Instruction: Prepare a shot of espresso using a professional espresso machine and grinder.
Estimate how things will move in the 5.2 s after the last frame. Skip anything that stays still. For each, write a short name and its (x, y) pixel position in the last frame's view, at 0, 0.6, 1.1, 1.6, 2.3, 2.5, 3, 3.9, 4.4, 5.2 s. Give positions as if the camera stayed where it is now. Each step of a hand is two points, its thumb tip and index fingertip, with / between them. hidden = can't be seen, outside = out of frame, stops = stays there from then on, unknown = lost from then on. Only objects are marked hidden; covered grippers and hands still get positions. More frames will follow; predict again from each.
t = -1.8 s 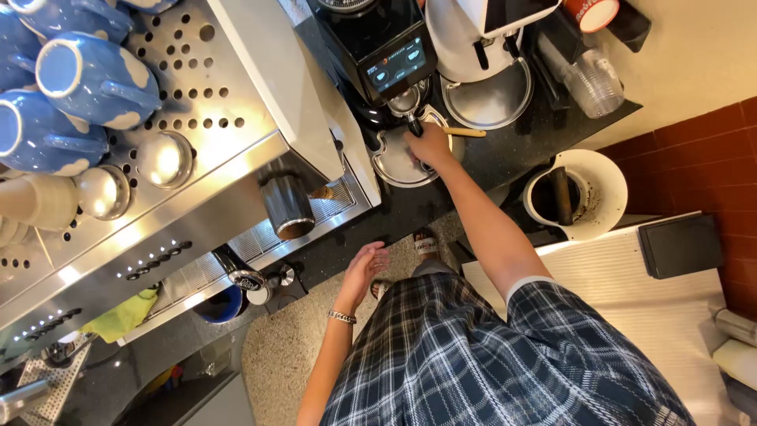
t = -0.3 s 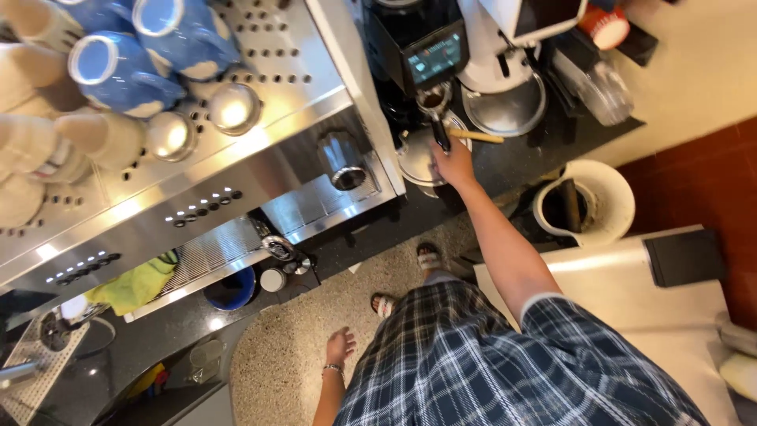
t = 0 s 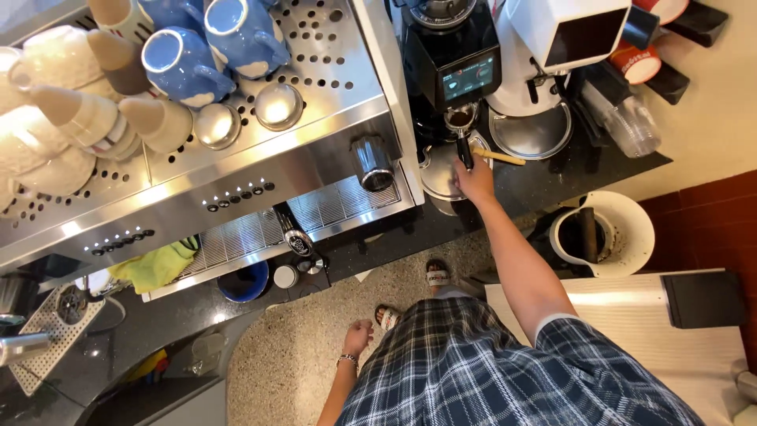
black-handled portafilter: (461, 123) (454, 117) (457, 123) (456, 122) (443, 126) (439, 125) (438, 120) (441, 126) (444, 128) (435, 121)
left hand: (370, 317)/(373, 319) (376, 295)/(376, 293) (439, 231)/(446, 200) (446, 204)/(439, 172) (367, 204)/(388, 187) (359, 211)/(381, 197) (360, 215)/(380, 203) (363, 219)/(381, 206) stops
right hand: (454, 157)/(459, 164) (448, 154)/(451, 158) (451, 158)/(455, 162) (450, 159)/(454, 161) (439, 158)/(442, 162) (436, 157)/(440, 163) (435, 153)/(448, 151) (435, 157)/(443, 158) (436, 157)/(449, 148) (428, 155)/(443, 145)

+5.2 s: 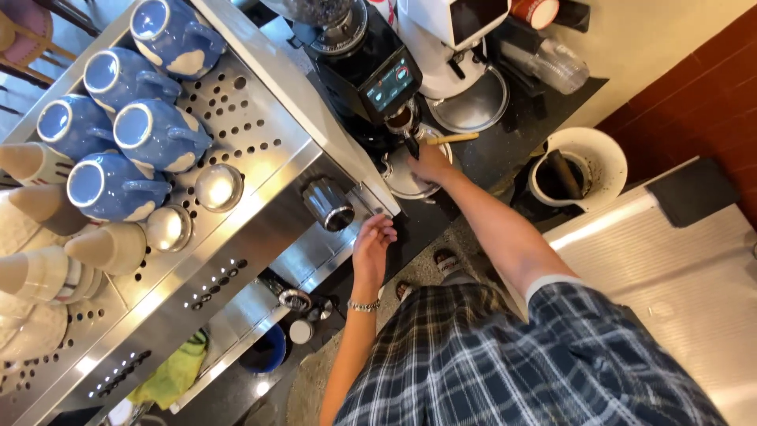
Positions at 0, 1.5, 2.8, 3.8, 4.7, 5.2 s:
right hand: (407, 157)/(418, 143) (412, 154)/(423, 158) (409, 160)/(413, 159) (409, 156)/(414, 153) (408, 158)/(413, 152) (418, 166)/(422, 170)

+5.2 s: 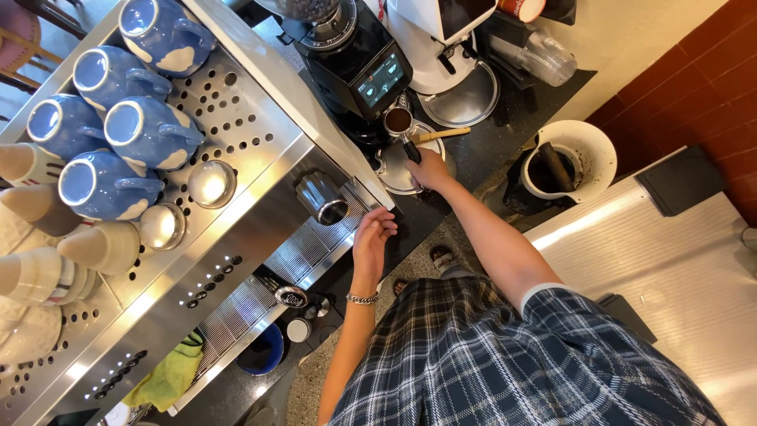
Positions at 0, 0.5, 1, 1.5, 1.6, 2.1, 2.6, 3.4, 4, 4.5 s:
black-handled portafilter: (401, 127) (444, 155) (434, 194) (365, 295) (342, 334) outside outside outside (282, 408) (315, 372)
black-handled steel tamper: (322, 309) (322, 309) (322, 309) (322, 309) (322, 309) (322, 309) (322, 309) (322, 309) (325, 284) hidden
left hand: (375, 223)/(383, 210) (445, 179)/(459, 189) (456, 212)/(456, 213) (385, 316)/(389, 311) (364, 355)/(370, 348) outside outside outside (296, 419)/(301, 419) (329, 381)/(335, 384)
right hand: (408, 163)/(411, 166) (452, 201)/(455, 196) (453, 251)/(440, 222) (402, 362)/(378, 321) (385, 400)/(363, 364) outside outside (280, 347)/(291, 341) (310, 305)/(308, 291) (288, 354)/(254, 355)

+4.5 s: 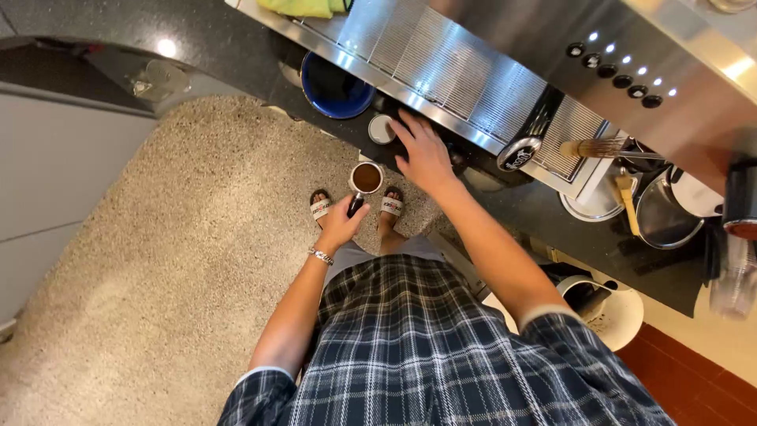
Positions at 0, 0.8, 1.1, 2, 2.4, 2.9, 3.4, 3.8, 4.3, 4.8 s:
round silver coffee distributor: (382, 129) (401, 150) (410, 154) (386, 165) (378, 166) (375, 169) (369, 169) (367, 169) (369, 165) (366, 172)
left hand: (367, 206)/(360, 211) (374, 203)/(364, 205) (374, 200)/(365, 203) (372, 197)/(362, 199) (372, 193)/(363, 197) (376, 193)/(364, 198) (371, 192)/(367, 183) (369, 190)/(362, 187) (373, 196)/(359, 200) (373, 198)/(358, 205)
right hand: (398, 160)/(391, 121) (394, 172)/(388, 136) (395, 169)/(405, 140) (374, 180)/(375, 148) (371, 182)/(369, 150) (381, 189)/(361, 161) (373, 181)/(361, 150) (371, 188)/(363, 157) (354, 184)/(379, 176) (369, 199)/(360, 168)

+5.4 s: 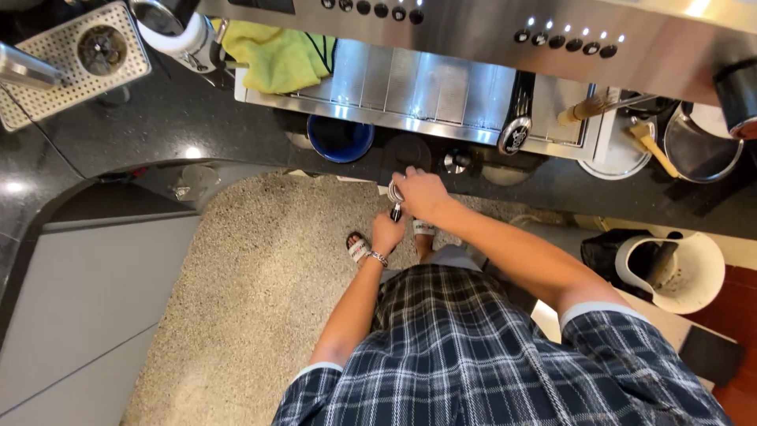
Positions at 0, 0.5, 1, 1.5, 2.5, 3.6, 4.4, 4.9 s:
round silver coffee distributor: (397, 189) (405, 153) (417, 147) stops
black-handled steel tamper: (457, 161) (457, 161) (451, 165) (392, 185) (387, 184) (389, 180) (395, 184) (409, 196)
right hand: (407, 205)/(400, 180) (412, 161)/(395, 140) (455, 171)/(454, 168) (414, 194)/(403, 189) (411, 191)/(399, 188) (408, 195)/(408, 189) (403, 202)/(423, 185) (415, 205)/(411, 191)

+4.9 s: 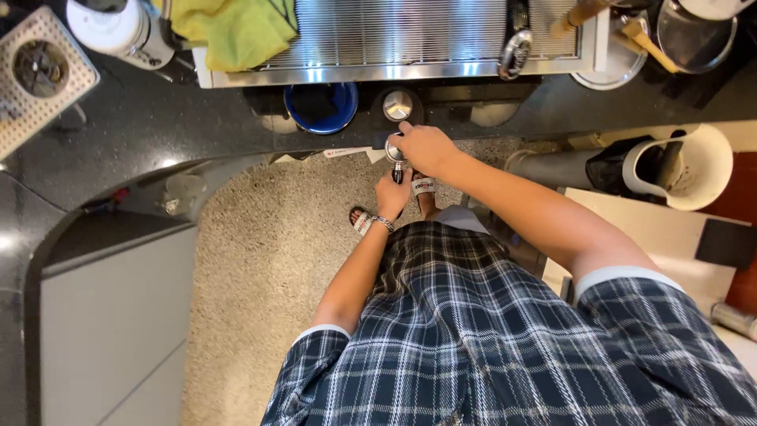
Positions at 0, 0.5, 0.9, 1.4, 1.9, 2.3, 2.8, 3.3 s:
black-handled portafilter: (396, 159) (394, 157) (409, 149) (398, 85) outside outside outside outside
black-handled steel tamper: (397, 147) (489, 122) (512, 101) (531, 53) (531, 53) hidden hidden hidden
left hand: (410, 169)/(401, 181) (408, 175)/(398, 191) (428, 166)/(415, 182) (410, 111)/(401, 117) (341, 25)/(346, 46) (307, 109)/(298, 79) (257, 157)/(251, 142) (263, 165)/(256, 152)
right hand: (405, 157)/(398, 143) (462, 131)/(473, 117) (473, 113)/(485, 101) (423, 121)/(407, 140) (353, 24)/(330, 38) outside outside outside

